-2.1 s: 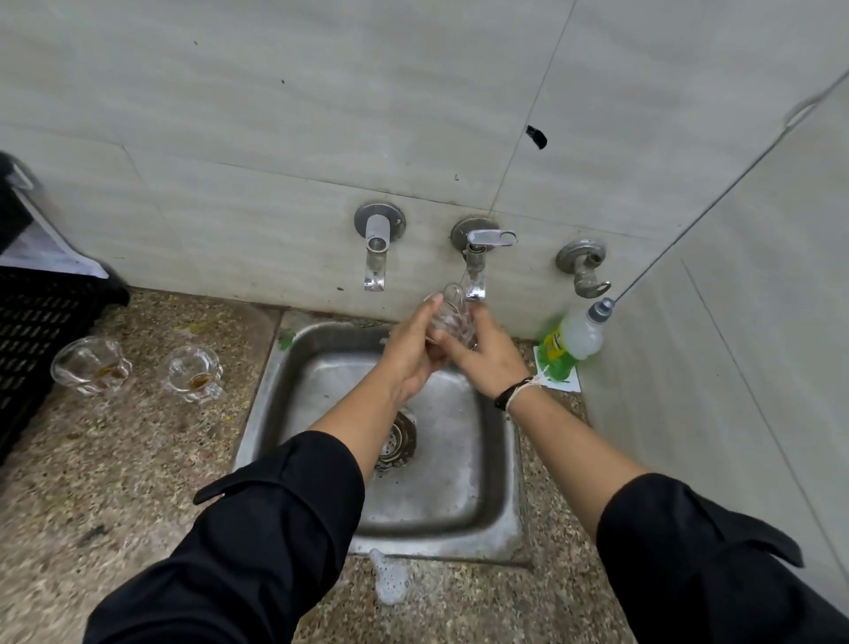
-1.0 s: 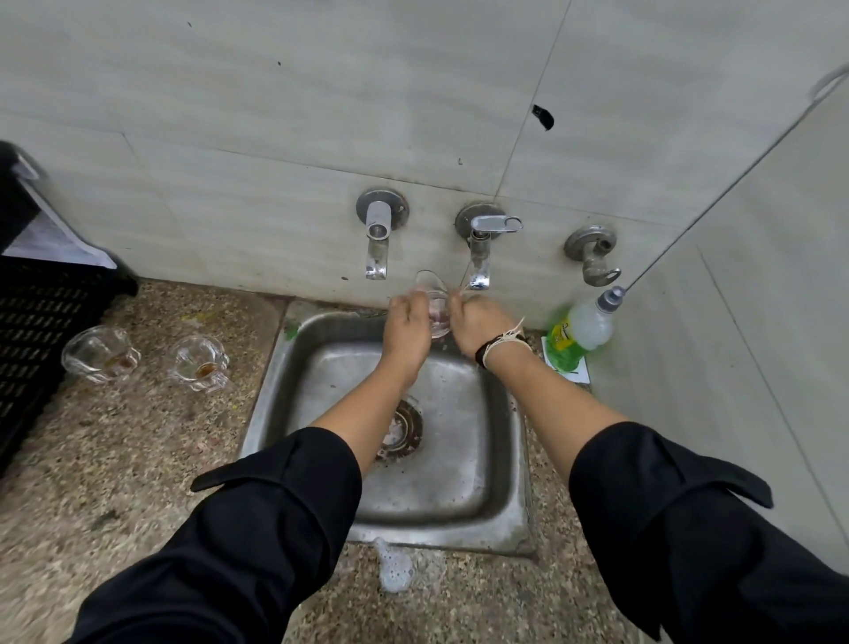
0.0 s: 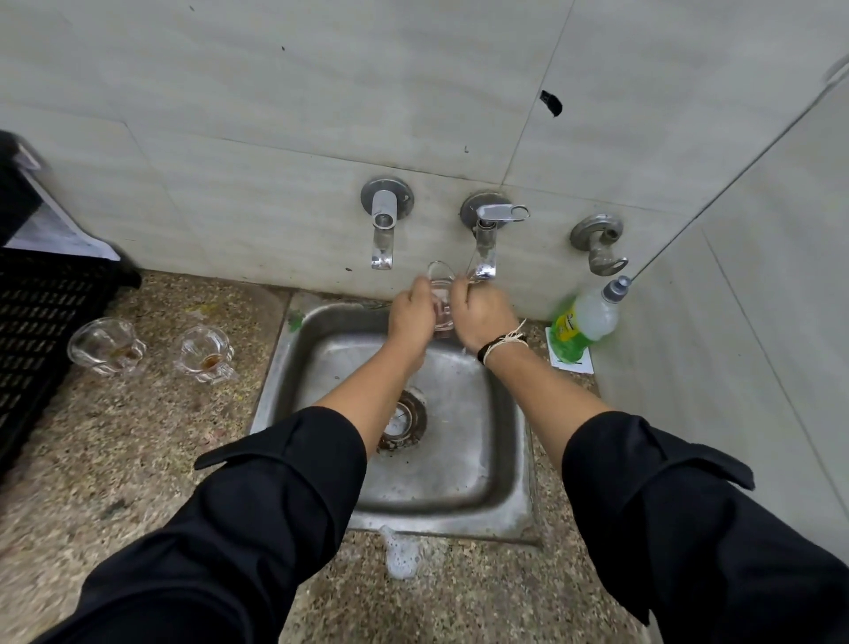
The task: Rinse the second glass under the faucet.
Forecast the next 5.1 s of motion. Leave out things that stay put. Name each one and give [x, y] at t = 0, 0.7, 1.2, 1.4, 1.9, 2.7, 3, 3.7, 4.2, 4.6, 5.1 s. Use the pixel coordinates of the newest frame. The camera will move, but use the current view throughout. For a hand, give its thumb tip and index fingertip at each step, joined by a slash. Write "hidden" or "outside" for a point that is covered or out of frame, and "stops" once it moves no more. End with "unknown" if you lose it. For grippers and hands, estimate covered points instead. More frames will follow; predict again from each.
clear glass cup with handle: [442, 300] [450, 307] [468, 317] [469, 324] [472, 317] [476, 316] [490, 315] [463, 315] [458, 314] [448, 308] [451, 300]
left hand: [426, 282]/[444, 309] [434, 287]/[435, 314] [466, 292]/[449, 306] [457, 294]/[448, 305] [442, 301]/[460, 315] [443, 277]/[454, 299] [465, 297]/[474, 290] [451, 284]/[473, 297] [448, 287]/[466, 296] [439, 283]/[460, 292] [440, 280]/[461, 288]
right hand: [462, 271]/[461, 304] [470, 287]/[460, 322] [460, 321]/[478, 314] [459, 333]/[478, 314] [459, 331]/[493, 308] [462, 304]/[486, 301] [476, 306]/[501, 310] [450, 352]/[455, 319] [468, 352]/[454, 329] [466, 354]/[440, 323] [454, 348]/[440, 329]

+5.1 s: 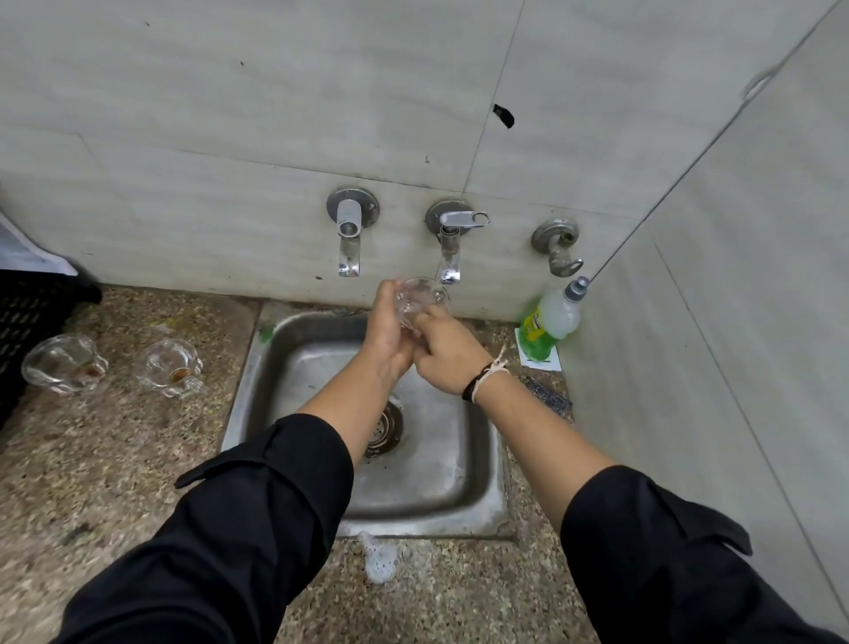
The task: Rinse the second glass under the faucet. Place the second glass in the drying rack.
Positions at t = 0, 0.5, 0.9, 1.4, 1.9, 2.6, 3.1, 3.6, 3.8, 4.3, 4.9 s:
clear glass cup with handle: [419, 304] [437, 322] [435, 314] [419, 315] [418, 302] [395, 355] [381, 410] [284, 489] [33, 525] outside outside
left hand: [408, 285]/[428, 293] [417, 303]/[446, 312] [419, 296]/[442, 302] [411, 290]/[433, 300] [398, 267]/[425, 287] [398, 293]/[415, 313] [344, 335]/[362, 342] [165, 398]/[174, 395] outside outside outside
right hand: [424, 351]/[409, 332] [440, 301]/[433, 316] [408, 325]/[455, 297] [411, 339]/[417, 296] [455, 242]/[473, 212] [381, 319]/[427, 280] [384, 357]/[415, 343] [274, 401]/[316, 369] [52, 413]/[135, 365] outside outside

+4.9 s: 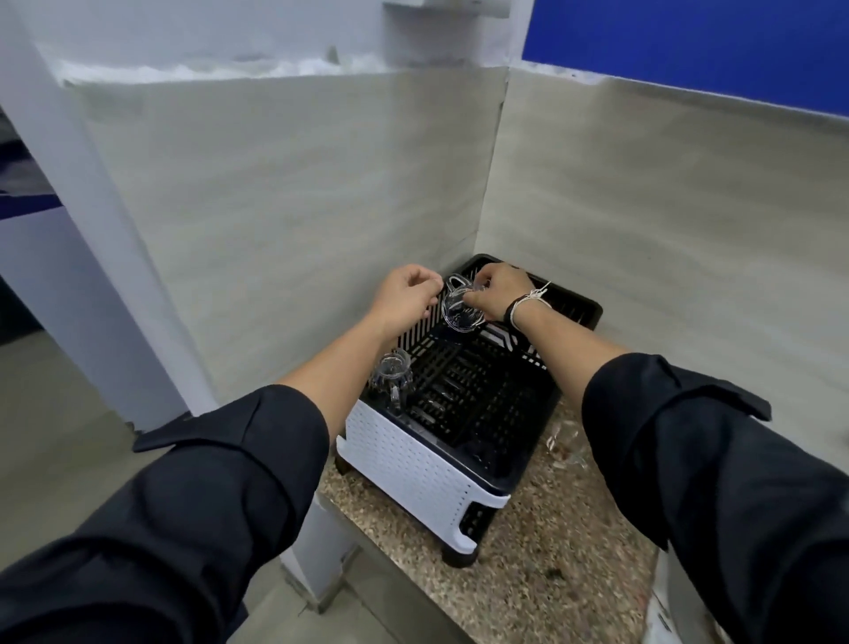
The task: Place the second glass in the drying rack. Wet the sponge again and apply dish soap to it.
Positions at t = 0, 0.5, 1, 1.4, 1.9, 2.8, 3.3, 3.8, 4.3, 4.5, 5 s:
clear glass cup with handle: [462, 307] [453, 313] [455, 314] [488, 327] [547, 349] hidden hidden hidden hidden hidden hidden
left hand: [435, 281]/[442, 282] [433, 283]/[439, 282] [433, 289]/[439, 290] [534, 285]/[542, 286] outside outside outside outside outside outside outside
right hand: [463, 298]/[473, 293] [450, 310]/[461, 297] [471, 300]/[468, 297] [593, 303]/[591, 302] outside outside outside outside outside outside outside

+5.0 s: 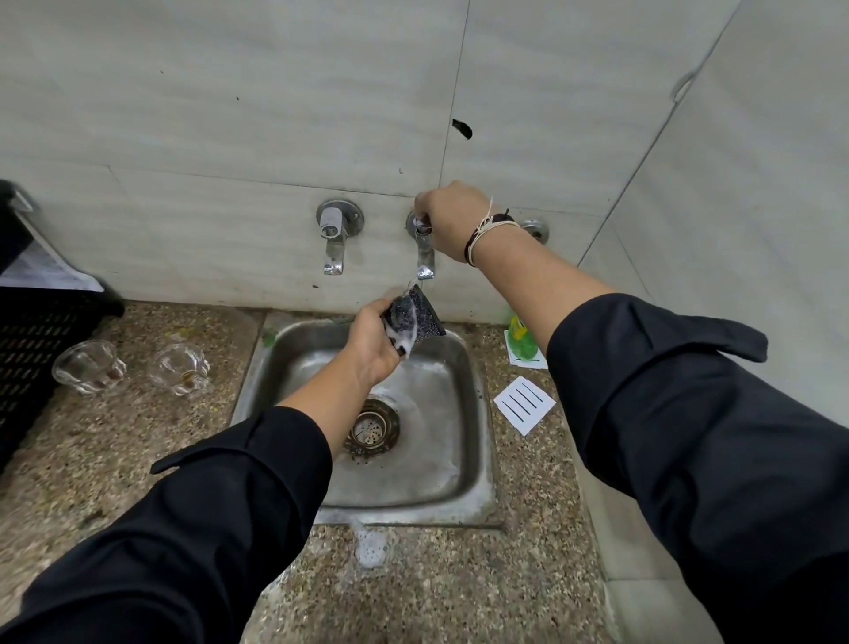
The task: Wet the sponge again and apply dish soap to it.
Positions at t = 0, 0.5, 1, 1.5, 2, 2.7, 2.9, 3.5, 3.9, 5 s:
dark scrub sponge: [414, 319] [402, 314] [393, 301] [391, 305] [420, 321] [413, 304] [416, 308] [411, 320] [404, 354] [412, 365]
green dish soap bottle: [525, 337] [525, 337] [525, 337] [525, 337] [525, 337] [525, 337] [525, 337] [535, 317] [493, 341] [517, 324]
left hand: [395, 302]/[415, 301] [379, 300]/[402, 295] [367, 289]/[392, 287] [367, 288]/[391, 286] [401, 302]/[421, 304] [367, 266]/[418, 280] [375, 268]/[424, 285] [372, 284]/[415, 301] [365, 312]/[411, 333] [369, 319]/[418, 339]
right hand: [434, 225]/[426, 215] [438, 221]/[425, 210] [438, 220]/[427, 213] [435, 222]/[426, 215] [438, 221]/[426, 214] [406, 236]/[409, 247] [481, 284]/[480, 275] [517, 319]/[535, 321] [491, 364]/[513, 324] [508, 337]/[493, 305]

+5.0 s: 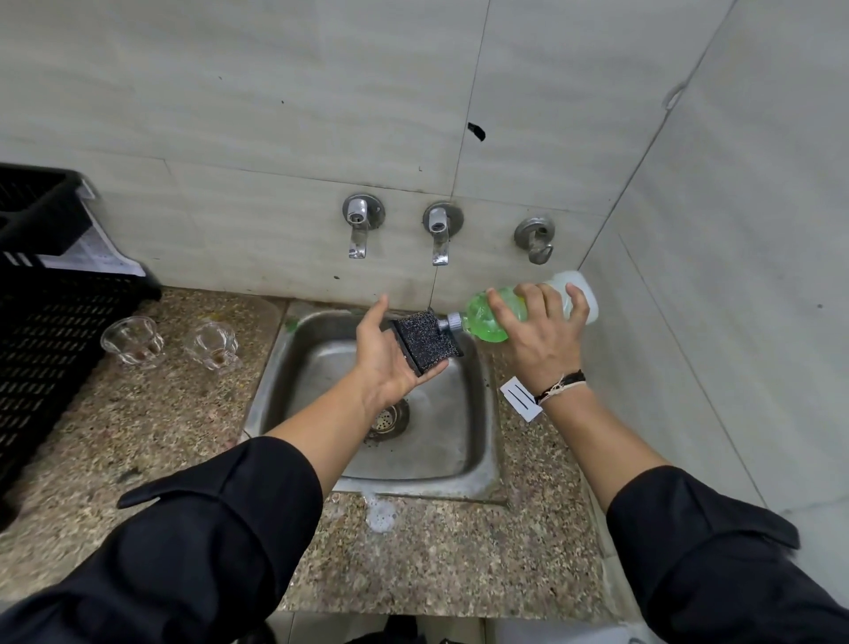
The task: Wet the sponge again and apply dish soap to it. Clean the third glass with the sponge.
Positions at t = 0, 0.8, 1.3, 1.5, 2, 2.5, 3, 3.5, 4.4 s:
dark scrub sponge: [426, 341] [420, 326] [415, 332] [409, 336] [321, 363] [293, 358] [306, 358] [357, 354] [389, 356]
green dish soap bottle: [523, 309] [517, 331] [550, 313] stops
clear glass cup with handle: [212, 345] [212, 345] [212, 345] [212, 345] [212, 345] [212, 345] [210, 341] [269, 348] [369, 349]
left hand: [388, 297]/[431, 319] [384, 287]/[424, 308] [381, 292]/[421, 314] [376, 296]/[416, 319] [283, 324]/[330, 338] [239, 366]/[245, 362] [237, 360]/[241, 351] [264, 360]/[266, 380] [368, 363]/[364, 383]
right hand: [514, 319]/[501, 288] [509, 333]/[526, 319] [538, 313]/[563, 306] [533, 322]/[560, 326] [339, 378]/[340, 371] [304, 375]/[306, 371] [316, 378]/[317, 374] [369, 374]/[370, 368] [410, 389]/[389, 359]

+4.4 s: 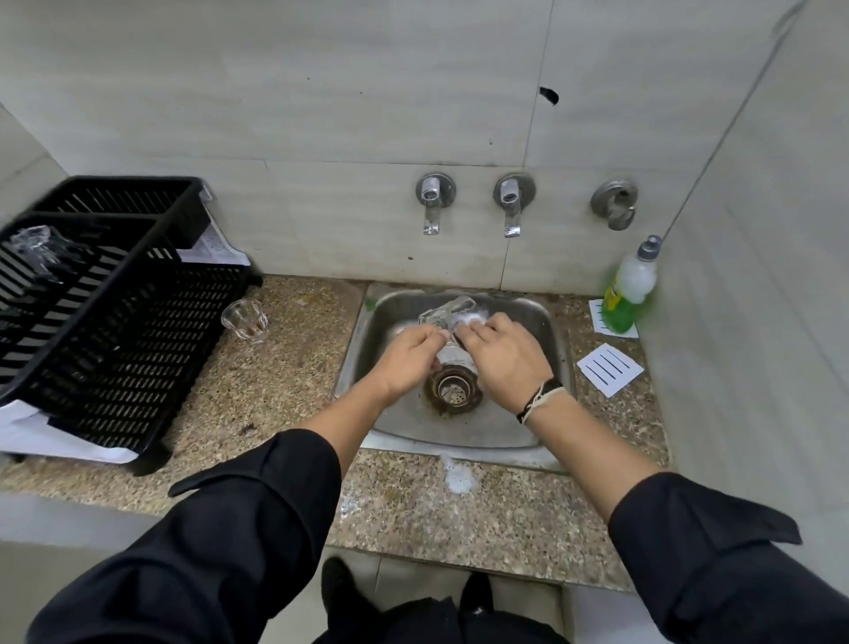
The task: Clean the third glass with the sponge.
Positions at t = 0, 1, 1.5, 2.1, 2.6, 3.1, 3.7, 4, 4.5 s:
dark scrub sponge: [463, 325] [461, 338] [457, 329] [459, 331] [464, 331] [480, 293] [470, 299] [459, 302] [455, 336]
clear glass cup with handle: [444, 320] [444, 326] [445, 319] [448, 312] [450, 312] [449, 296] [452, 308] [447, 317] [442, 327]
left hand: [444, 332]/[440, 350] [443, 334]/[437, 352] [439, 333]/[429, 353] [443, 323]/[426, 342] [442, 337]/[430, 352] [440, 304]/[430, 327] [445, 334]/[430, 347] [442, 336]/[430, 348] [447, 344]/[434, 353]
right hand: [484, 357]/[463, 329] [450, 330]/[444, 328] [458, 330]/[452, 321] [450, 317]/[446, 310] [459, 322]/[455, 313] [506, 303]/[473, 292] [474, 311]/[463, 291] [468, 312]/[457, 291] [452, 334]/[445, 316]

